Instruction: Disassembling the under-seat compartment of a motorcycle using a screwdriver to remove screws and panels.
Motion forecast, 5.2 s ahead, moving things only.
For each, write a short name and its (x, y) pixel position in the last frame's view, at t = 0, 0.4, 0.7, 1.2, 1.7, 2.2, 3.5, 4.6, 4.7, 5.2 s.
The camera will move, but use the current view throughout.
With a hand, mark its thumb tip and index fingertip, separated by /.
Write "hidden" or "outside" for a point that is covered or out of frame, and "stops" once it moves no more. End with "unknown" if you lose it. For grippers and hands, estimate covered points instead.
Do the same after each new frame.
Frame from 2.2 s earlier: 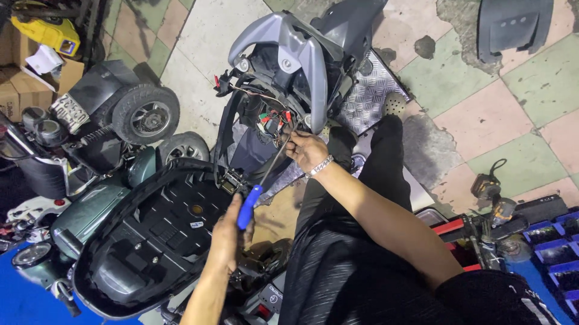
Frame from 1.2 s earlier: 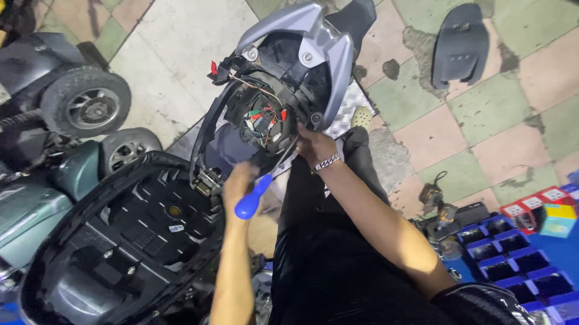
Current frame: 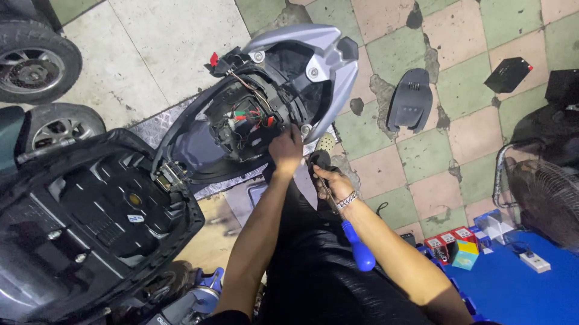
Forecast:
blue-handled screwdriver: (344, 221) (360, 213) (363, 211) (363, 209) (345, 217) (252, 164) (236, 113) (258, 80) (257, 77) (263, 53)
left hand: (295, 127)/(295, 131) (297, 126)/(290, 124) (293, 120)/(290, 130) (278, 130)/(285, 140) (304, 155)/(303, 163) (238, 163)/(250, 168) (251, 112)/(234, 111) (264, 95)/(241, 104) (264, 90)/(242, 98) (253, 91)/(244, 94)
right hand: (313, 165)/(315, 175) (318, 164)/(319, 172) (321, 163)/(322, 171) (319, 161)/(320, 170) (302, 173)/(302, 178) (261, 98)/(259, 105) (251, 76)/(243, 78) (325, 31)/(336, 32) (328, 30)/(339, 26) (230, 64)/(235, 66)

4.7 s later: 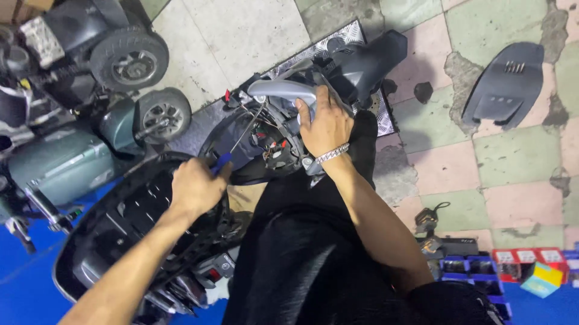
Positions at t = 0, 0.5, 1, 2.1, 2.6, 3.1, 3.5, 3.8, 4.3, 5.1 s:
blue-handled screwdriver: (232, 152) (229, 139) (215, 148) (163, 190) (248, 174) (274, 173) (293, 177) stops
left hand: (232, 170)/(219, 170) (230, 162)/(231, 156) (240, 154)/(243, 147) (252, 170)/(259, 171) (269, 146)/(270, 145) (199, 115)/(230, 124) (270, 136)/(274, 134) (290, 144)/(286, 142) (260, 146)/(268, 142) (262, 149)/(263, 146)
right hand: (299, 103)/(318, 91) (172, 188)/(183, 180) (160, 179)/(176, 186) (147, 174)/(167, 176) (234, 169)/(249, 162) (261, 174)/(271, 161) (281, 177)/(291, 164) (281, 185)/(292, 172) (269, 152)/(281, 145) (280, 137)/(285, 144)

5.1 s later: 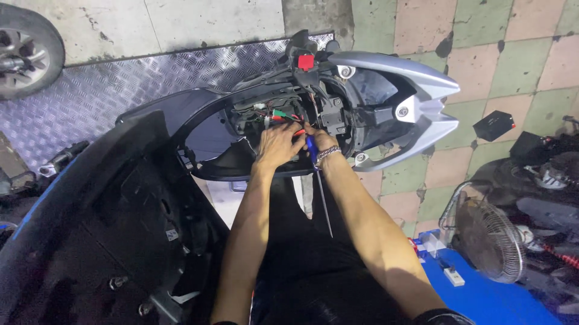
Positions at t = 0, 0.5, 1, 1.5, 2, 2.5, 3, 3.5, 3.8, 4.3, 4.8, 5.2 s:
blue-handled screwdriver: (318, 172) (317, 173) (312, 176) (319, 190) (337, 201) (357, 213) (326, 148) (324, 148) (325, 150) (325, 151) (331, 150) (347, 182)
black plastic panel with red switch and wire: (306, 65) (306, 65) (306, 65) (309, 62) (314, 66) (320, 80) (320, 74) (309, 74) (306, 67) (301, 58) (297, 59) (291, 62)
left hand: (306, 135)/(299, 132) (309, 133)/(300, 130) (301, 142)/(294, 140) (325, 120)/(315, 129) (325, 122)/(313, 129) (332, 127)/(325, 129) (332, 124)/(322, 135) (309, 134)/(311, 138) (314, 127)/(316, 130) (313, 134)/(314, 131) (311, 140)/(306, 139) (315, 127)/(312, 129)
right hand: (303, 125)/(306, 135) (302, 119)/(308, 130) (313, 124)/(319, 135) (319, 133)/(322, 136) (324, 143)/(329, 140) (333, 135)/(336, 128) (322, 150)/(328, 147) (319, 146)/(323, 138) (318, 144)/(321, 135) (317, 146)/(322, 136) (322, 147)/(326, 134) (324, 148)/(329, 137)

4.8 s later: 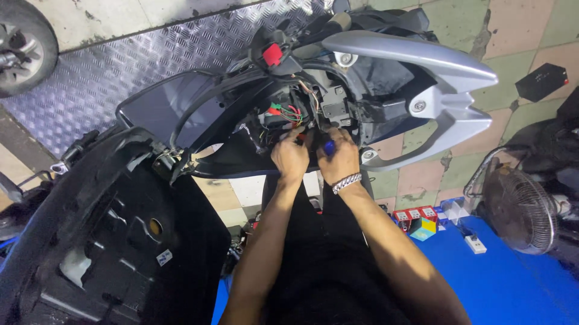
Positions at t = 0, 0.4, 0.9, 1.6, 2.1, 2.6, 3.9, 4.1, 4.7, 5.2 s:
blue-handled screwdriver: (329, 149) (348, 184) (344, 182) (348, 186) (351, 181) (403, 180) (378, 253) (363, 240) (324, 174) (297, 134)
black plastic panel with red switch and wire: (274, 58) (283, 54) (280, 48) (263, 49) (261, 50) (268, 34) (363, 265) (333, 246) (300, 172) (291, 145)
left hand: (309, 133)/(304, 132) (313, 120)/(310, 122) (317, 117)/(317, 115) (308, 85)/(307, 83) (304, 94)/(301, 89) (299, 86)/(297, 80) (328, 298)/(332, 294) (297, 252)/(300, 253) (289, 171)/(286, 171) (284, 153)/(283, 151)
right hand: (320, 146)/(324, 131) (322, 147)/(327, 133) (320, 148)/(322, 132) (323, 149)/(325, 131) (320, 135)/(326, 121) (320, 149)/(331, 130) (366, 285)/(347, 229) (324, 244)/(324, 225) (300, 168)/(300, 166) (293, 142)/(291, 136)

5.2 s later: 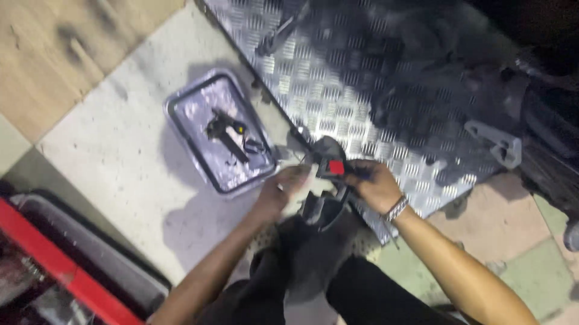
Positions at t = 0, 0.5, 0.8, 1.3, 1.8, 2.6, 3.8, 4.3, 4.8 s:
blue-handled screwdriver: (366, 175) (487, 253) (399, 221) (363, 206) (361, 208) (359, 217) (355, 206) (358, 206) (370, 235)
black plastic panel with red switch and wire: (327, 178) (309, 175) (293, 159) (288, 139) (290, 134) (293, 140) (293, 149) (300, 154) (306, 159)
left hand: (302, 172)/(297, 167) (321, 178)/(314, 158) (300, 155)/(290, 156) (287, 148)/(281, 145) (286, 147)/(281, 143) (294, 149)/(284, 154) (294, 156)/(281, 138) (299, 160)/(287, 147) (305, 168)/(298, 157)
right hand: (343, 176)/(342, 166) (538, 262)/(492, 227) (404, 243)/(399, 220) (383, 233)/(380, 223) (384, 235)/(377, 232) (385, 240)/(367, 242) (368, 223)/(368, 222) (362, 224)/(378, 213) (391, 260)/(375, 251)

